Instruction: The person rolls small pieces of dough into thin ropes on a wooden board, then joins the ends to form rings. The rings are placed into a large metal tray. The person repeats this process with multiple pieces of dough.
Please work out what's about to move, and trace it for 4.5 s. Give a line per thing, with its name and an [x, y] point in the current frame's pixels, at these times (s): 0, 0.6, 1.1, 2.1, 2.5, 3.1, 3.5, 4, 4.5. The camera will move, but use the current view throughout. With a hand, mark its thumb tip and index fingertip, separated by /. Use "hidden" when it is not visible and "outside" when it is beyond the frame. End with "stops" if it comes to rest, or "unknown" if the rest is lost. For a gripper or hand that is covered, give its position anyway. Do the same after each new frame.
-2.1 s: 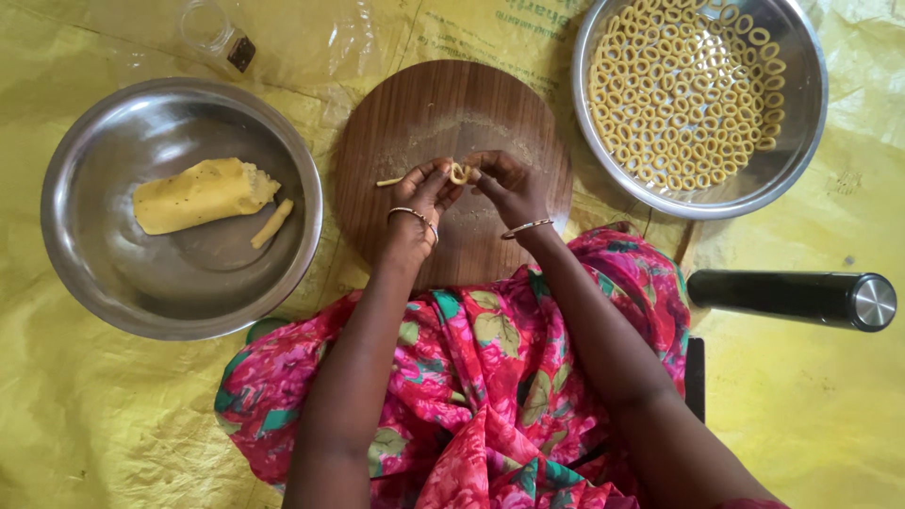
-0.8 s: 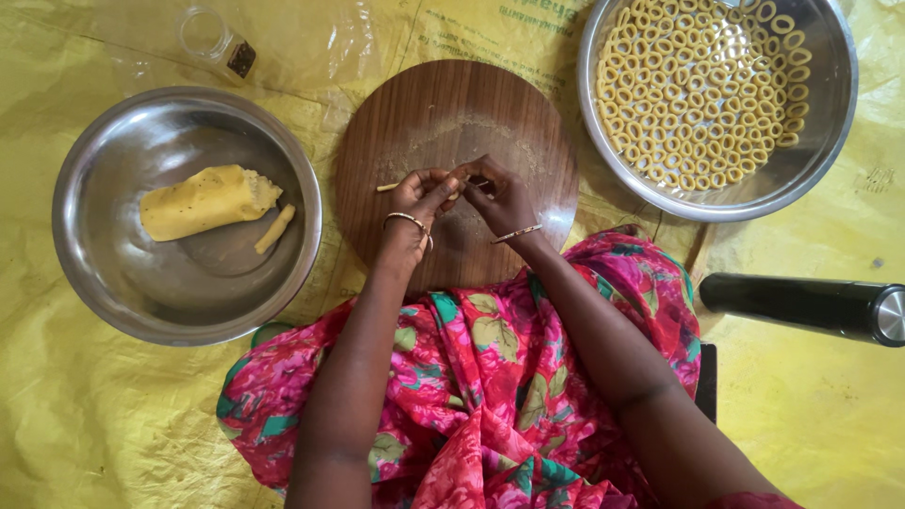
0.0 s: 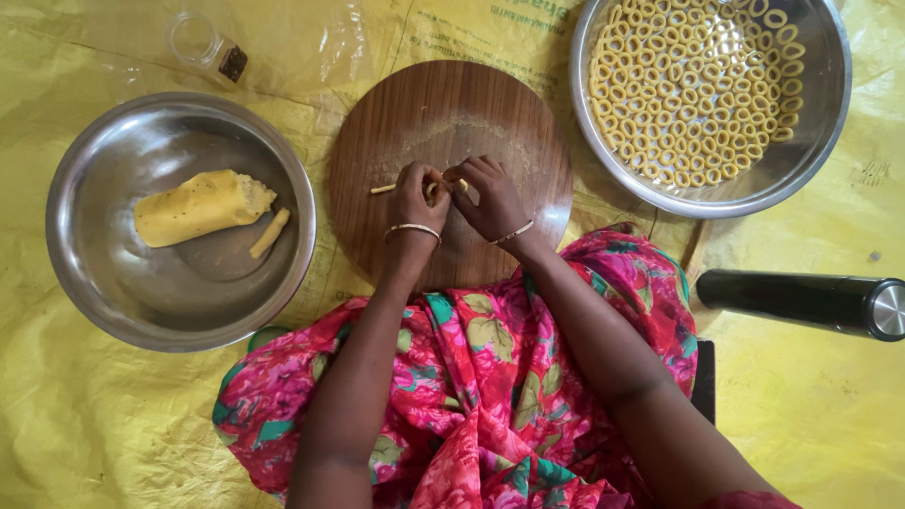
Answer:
small dough ring: [450, 185] [439, 176] [447, 176] [461, 236] stops
thin dough strip: [385, 188] [385, 188] [385, 188] [385, 188] [412, 186] [371, 185] [376, 180] [412, 186] [446, 191]
left hand: [442, 184]/[433, 176] [433, 173]/[437, 165] [439, 177]/[436, 169] [455, 206]/[453, 198] [415, 181]/[426, 178] [437, 167]/[438, 162] [445, 173]/[444, 165] [441, 181]/[435, 175] [429, 170]/[427, 160]
right hand: [453, 189]/[449, 177] [460, 174]/[455, 160] [452, 183]/[454, 169] [469, 155]/[467, 146] [455, 199]/[453, 186] [456, 180]/[458, 165] [451, 179]/[452, 168] [452, 184]/[447, 172] [456, 176]/[453, 165]

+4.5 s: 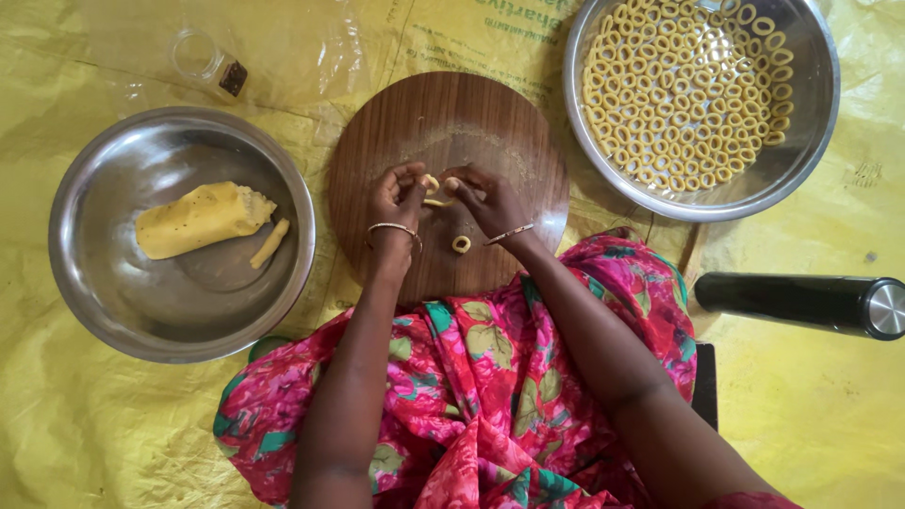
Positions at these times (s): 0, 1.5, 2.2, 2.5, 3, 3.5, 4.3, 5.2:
dough ring: [430, 182] [432, 219] stops
dough ring: hidden hidden [438, 179] [442, 188] [436, 188] [431, 188] [438, 190] [407, 192]
thin dough strip: [436, 204] [415, 185] [418, 193] [415, 198] [419, 193] [427, 188] [437, 184] [443, 181]
left hand: [423, 182]/[421, 172] [407, 180]/[419, 182] [431, 179]/[437, 172] [435, 185]/[439, 176] [436, 189]/[430, 183] [420, 178]/[422, 175] [431, 184]/[432, 177] [409, 184]/[403, 174]
right hand: [450, 187]/[447, 177] [441, 197]/[437, 183] [445, 189]/[450, 174] [448, 190]/[445, 178] [445, 198]/[444, 184] [447, 188]/[441, 184] [448, 187]/[445, 182] [477, 163]/[466, 154]

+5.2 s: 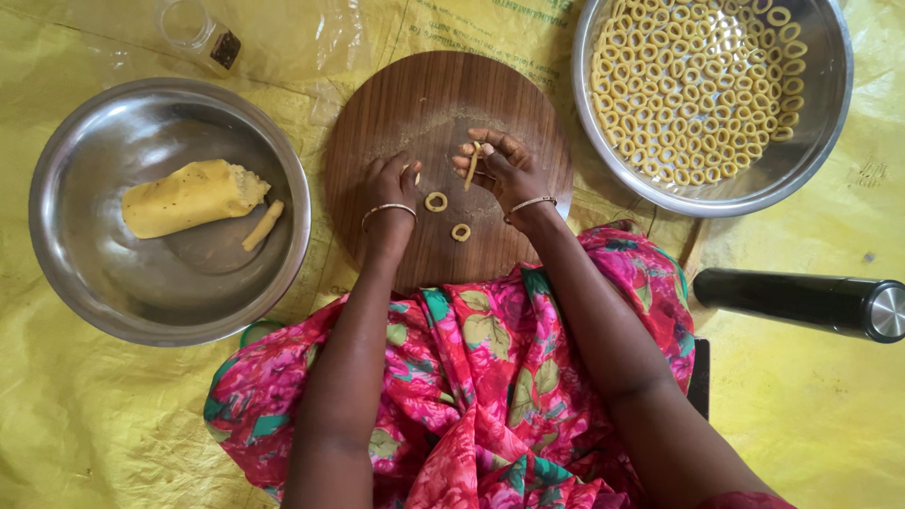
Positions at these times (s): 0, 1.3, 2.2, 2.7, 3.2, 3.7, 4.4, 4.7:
left hand: [416, 166]/[409, 155] [460, 171]/[457, 165] [450, 164]/[452, 162] [450, 166]/[452, 162] [450, 166]/[452, 162] [443, 164]/[439, 155] [449, 163]/[451, 159] [448, 163]/[449, 159]
right hand: [487, 147]/[475, 137] [476, 156]/[474, 145] [466, 166]/[468, 160] [468, 162]/[468, 159] [460, 169]/[465, 161] [468, 162]/[467, 151] [463, 165]/[463, 158] [462, 166]/[464, 158]

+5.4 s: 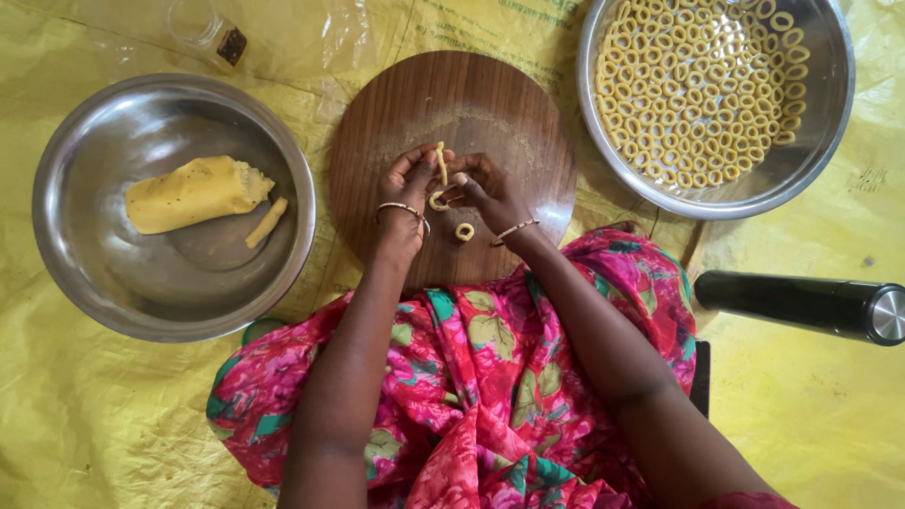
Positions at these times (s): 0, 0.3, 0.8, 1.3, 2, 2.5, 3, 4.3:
right hand: [460, 177]/[455, 167] [463, 173]/[459, 167] [471, 165]/[461, 158] [473, 160]/[473, 150] [466, 162]/[462, 154] [464, 162]/[464, 152] [465, 165]/[465, 158] [471, 162]/[470, 152]

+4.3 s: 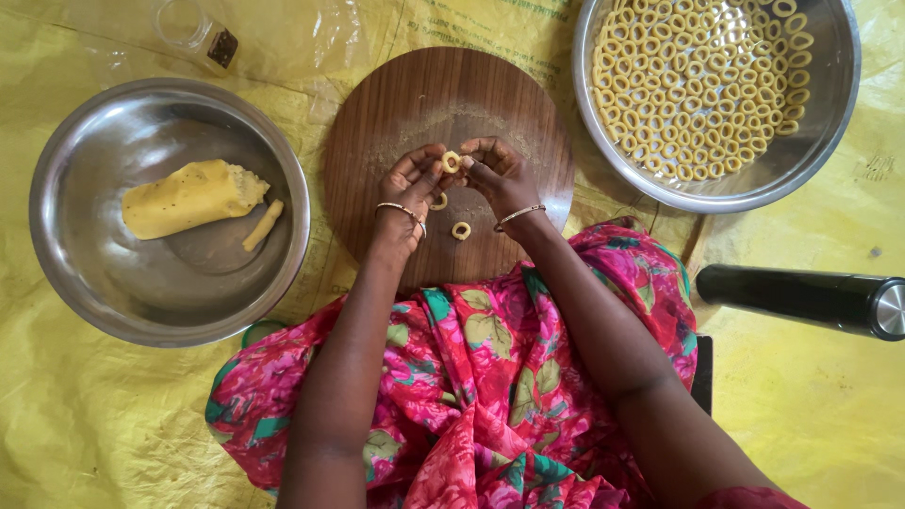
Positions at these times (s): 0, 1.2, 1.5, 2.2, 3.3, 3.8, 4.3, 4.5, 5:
large metal tray of dough rings: [715, 88] [715, 88] [715, 88] [688, 106] [692, 117] stops
thin dough strip: [451, 163] [445, 167] [445, 170] [445, 169] [460, 155] [585, 111] [594, 118] stops
right hand: [468, 159]/[467, 150] [466, 167]/[462, 153] [538, 154]/[545, 132] [582, 181]/[605, 178] [470, 156]/[472, 151] [591, 109]/[599, 106] stops

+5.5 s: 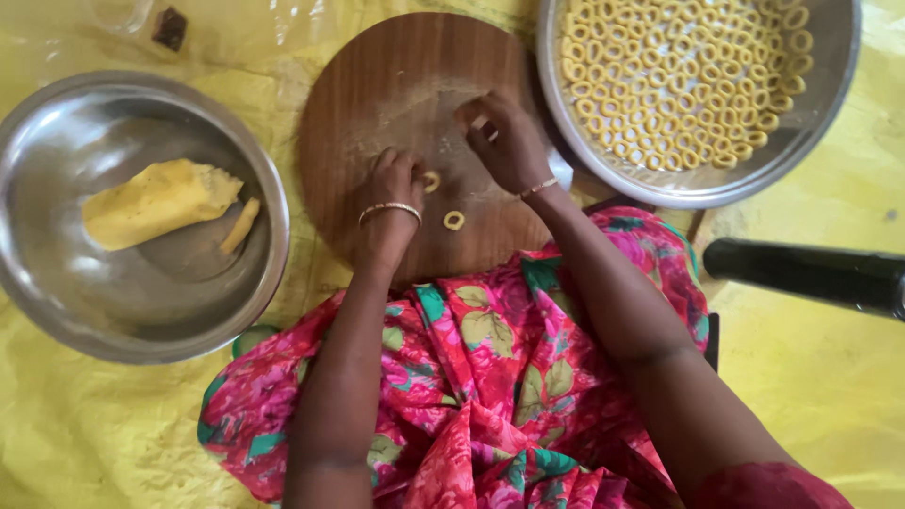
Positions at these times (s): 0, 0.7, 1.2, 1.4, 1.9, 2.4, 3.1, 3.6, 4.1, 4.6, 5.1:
dough ring: [428, 181] [456, 121] [598, 92] [592, 96] [599, 96] hidden hidden hidden hidden hidden hidden
dough ring: hidden hidden hidden hidden [399, 159] [410, 150] [422, 147] [448, 129] [591, 113] [586, 129] hidden
left hand: [420, 178]/[420, 162] [423, 145]/[416, 120] [422, 143]/[418, 132] [414, 136]/[406, 123] [392, 153]/[381, 138] [410, 145]/[396, 136] [410, 146]/[408, 125] [411, 146]/[411, 126] [411, 139]/[418, 135] [420, 140]/[423, 138] [446, 197]/[454, 177]
right hand: [469, 131]/[465, 115] [478, 118]/[478, 114] [584, 87]/[590, 86] [578, 92]/[588, 89] [584, 87]/[594, 90] [524, 95]/[508, 82] [439, 142]/[432, 136] [457, 135]/[464, 124] [592, 111]/[600, 108] [591, 117]/[594, 117] [501, 140]/[497, 130]

